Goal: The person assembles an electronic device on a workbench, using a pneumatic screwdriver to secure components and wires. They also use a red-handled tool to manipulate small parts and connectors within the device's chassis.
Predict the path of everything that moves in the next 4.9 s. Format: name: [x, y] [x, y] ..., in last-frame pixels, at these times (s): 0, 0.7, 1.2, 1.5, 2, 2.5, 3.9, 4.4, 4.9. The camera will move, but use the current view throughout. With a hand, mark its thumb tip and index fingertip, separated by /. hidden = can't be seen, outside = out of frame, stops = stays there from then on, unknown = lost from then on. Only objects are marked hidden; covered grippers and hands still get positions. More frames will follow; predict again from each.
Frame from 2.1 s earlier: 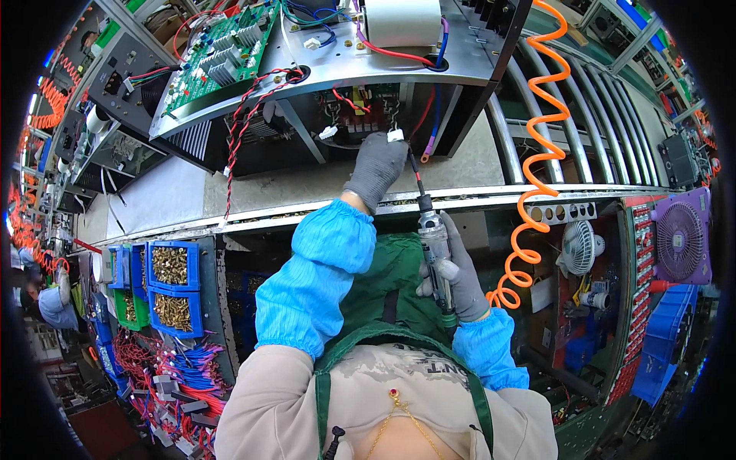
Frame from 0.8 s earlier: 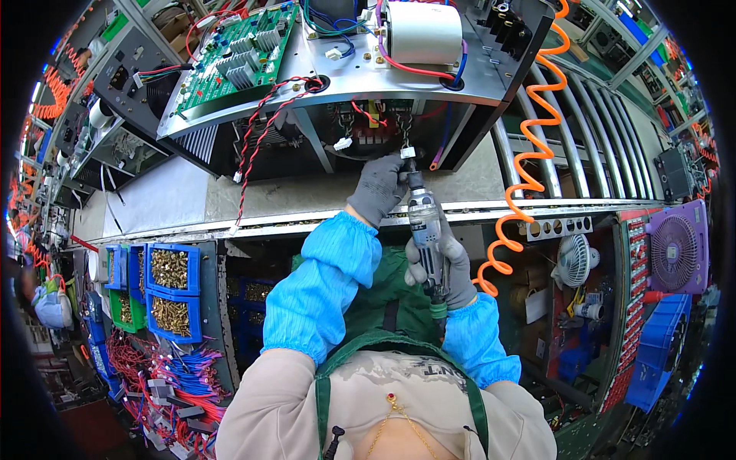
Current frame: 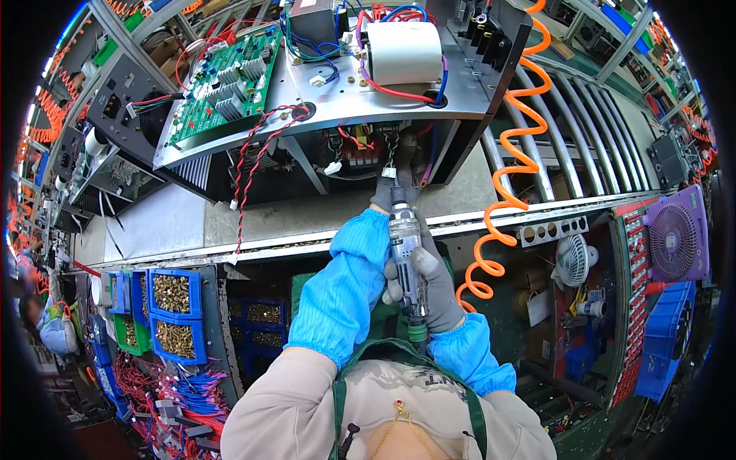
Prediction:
silver pneumatic screwdriver: [407, 255] [405, 257] [429, 289] [427, 294] [433, 301] [450, 296] [405, 261] [403, 259] [393, 252]
left hand: [403, 152]/[410, 151] [410, 188]/[410, 182] [391, 180]/[395, 190] [387, 170]/[394, 190] [403, 174]/[409, 191] [404, 175]/[411, 180] [409, 175]/[411, 167] [407, 147]/[402, 142] [411, 147]/[405, 143]
right hand: [419, 252]/[413, 217] [422, 255]/[414, 218] [433, 297]/[439, 252] [428, 302]/[435, 251] [439, 312]/[440, 260] [451, 306]/[458, 256] [444, 240]/[408, 242] [438, 240]/[406, 242] [417, 249]/[410, 222]

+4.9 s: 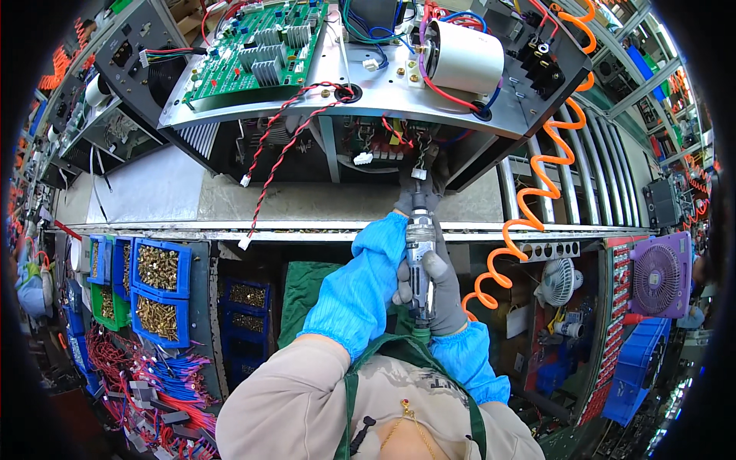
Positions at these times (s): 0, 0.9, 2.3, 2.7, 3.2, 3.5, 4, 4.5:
silver pneumatic screwdriver: [421, 255] [419, 257] [520, 247] stops
metal chassis with twisted red wires: [362, 92] [362, 92] [387, 100] [521, 112] [608, 144] stops
metal chassis with white leads and yellow disc: [115, 98] [115, 98] [115, 98] [115, 98] [114, 104] [110, 103] [133, 89] [255, 34]
beige pallet board: [333, 202] [333, 202] [364, 212] [453, 205] [553, 134] stops
light grey pallet board: [149, 190] [149, 190] [149, 190] [149, 190] [140, 173] [135, 173] [185, 178] [299, 164]
left hand: [433, 149]/[427, 144] [385, 192]/[391, 191] [224, 154]/[212, 134] [416, 154]/[419, 138] [170, 110]/[152, 118] [158, 110]/[148, 112] [245, 100]/[221, 95] [171, 120]/[153, 109]
right hand: [436, 254]/[426, 224] [427, 255]/[427, 220] [664, 159]/[674, 153] unknown

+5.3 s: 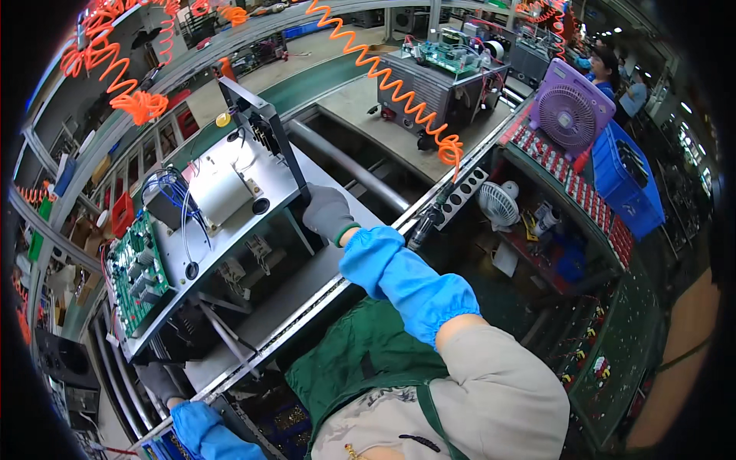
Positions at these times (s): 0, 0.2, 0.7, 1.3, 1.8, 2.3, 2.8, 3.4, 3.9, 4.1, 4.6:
metal chassis with white leads and yellow disc: [201, 236] [205, 222] [215, 211] [222, 231] [231, 248] [228, 245] [214, 237] [212, 241] [217, 232] stops
small circuit board with red capacitors: hidden hidden hidden [210, 38] [215, 37] [194, 81] [196, 113] [205, 164] hidden hidden hidden
left hand: [146, 347]/[137, 339] [145, 346]/[136, 340] [153, 352]/[146, 350] [171, 361]/[172, 359] [175, 381]/[183, 373] [170, 379]/[180, 373] [166, 369]/[178, 364] [173, 355]/[172, 347] [186, 344]/[177, 346] [192, 363]/[182, 364] outside
right hand: [314, 201]/[309, 192] [314, 198]/[309, 191] [323, 210]/[318, 193] [351, 143]/[354, 142] [219, 45]/[223, 35] [209, 82]/[207, 77] [235, 157]/[216, 162] [238, 156]/[230, 159] [134, 157]/[124, 160] [171, 171]/[161, 178] [179, 122]/[168, 115]

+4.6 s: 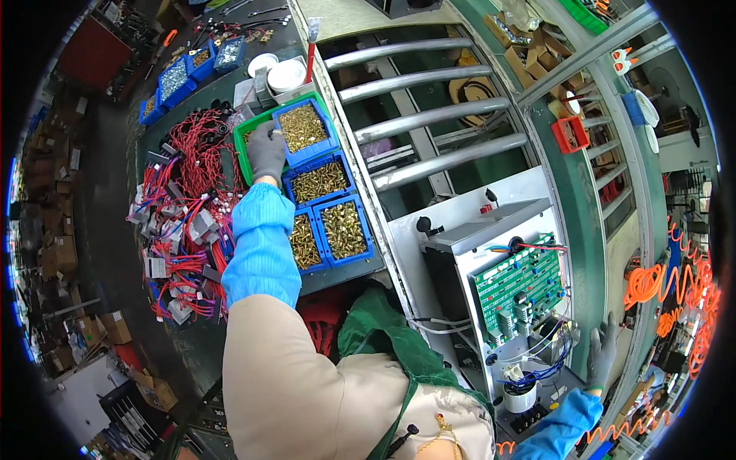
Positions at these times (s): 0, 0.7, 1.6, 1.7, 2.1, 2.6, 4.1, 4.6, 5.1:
silver pneumatic screwdriver: [435, 423] [435, 423] [435, 423] [435, 423] [430, 421] outside outside outside outside
metal chassis with white leads and yellow disc: [512, 316] [512, 316] [512, 316] [504, 319] [515, 322] [519, 335] stops
left hand: [278, 132]/[275, 124] [303, 125]/[303, 127] [504, 135]/[513, 132] [552, 188]/[556, 185] [589, 283]/[591, 273] [573, 386]/[571, 380] [549, 397]/[551, 389] [542, 396]/[553, 391] [543, 400]/[554, 394]
right hand: [599, 333]/[614, 313] [570, 393]/[571, 390] [479, 443]/[482, 435] [436, 420]/[442, 413] [423, 410]/[429, 414] outside outside outside outside

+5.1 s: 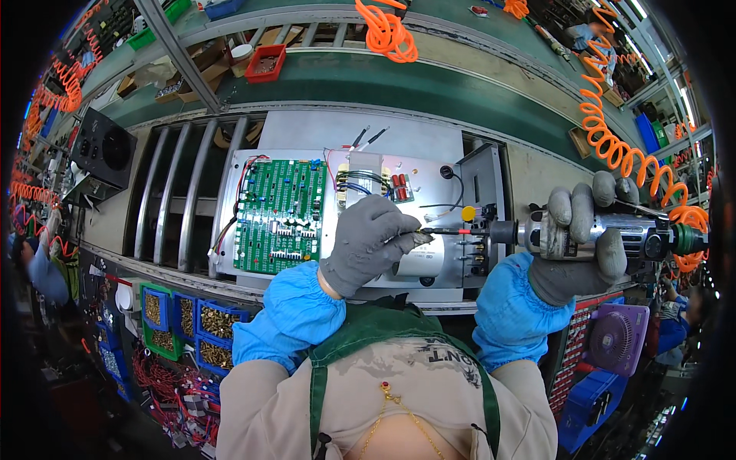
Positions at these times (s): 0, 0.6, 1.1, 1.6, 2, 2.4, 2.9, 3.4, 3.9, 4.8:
silver pneumatic screwdriver: [581, 235] [582, 204] [588, 174] [570, 165] [519, 143] [500, 142] [489, 142] [482, 147] [503, 128] [541, 110]
small circuit board with red capacitors: [400, 186] [400, 186] [400, 186] [411, 187] [419, 187] hidden hidden hidden [417, 184] [411, 178]
left hand: [421, 242]/[416, 226] [428, 221]/[424, 208] [422, 177]/[418, 151] [401, 190]/[397, 182] [403, 185]/[398, 178] [403, 183]/[401, 180] [406, 184]/[406, 180] [409, 188]/[406, 181] [408, 184]/[406, 172] [398, 142]/[404, 118]
right hand: [613, 244]/[631, 172] [609, 200]/[618, 131] [582, 163]/[595, 96] [539, 151]/[550, 101] [476, 145]/[485, 100] [452, 151]/[463, 117] [442, 156]/[446, 122] [438, 160]/[441, 128] [456, 137]/[462, 105] [528, 78]/[527, 50]

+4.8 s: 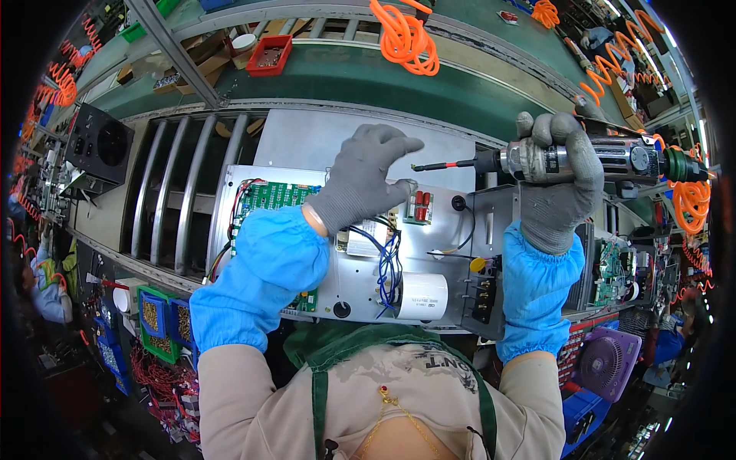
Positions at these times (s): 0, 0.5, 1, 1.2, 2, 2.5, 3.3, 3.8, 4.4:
silver pneumatic screwdriver: [575, 161] [577, 164] [571, 166] [565, 169] [503, 141] [480, 135] [588, 318] [479, 331] [481, 341]
left hand: [409, 175]/[418, 147] [419, 180]/[417, 162] [415, 185]/[412, 171] [417, 186]/[412, 173] [405, 191]/[415, 172] [402, 197]/[420, 172] [408, 184]/[417, 173] [474, 191]/[474, 193] [554, 215]/[548, 196]
right hand: [578, 143]/[579, 98] [587, 148]/[563, 126] [566, 151]/[573, 101] [552, 153]/[563, 103] [451, 148]/[463, 113] [434, 155]/[436, 117] [607, 314]/[607, 258] [476, 324]/[476, 322] [474, 343]/[483, 331]

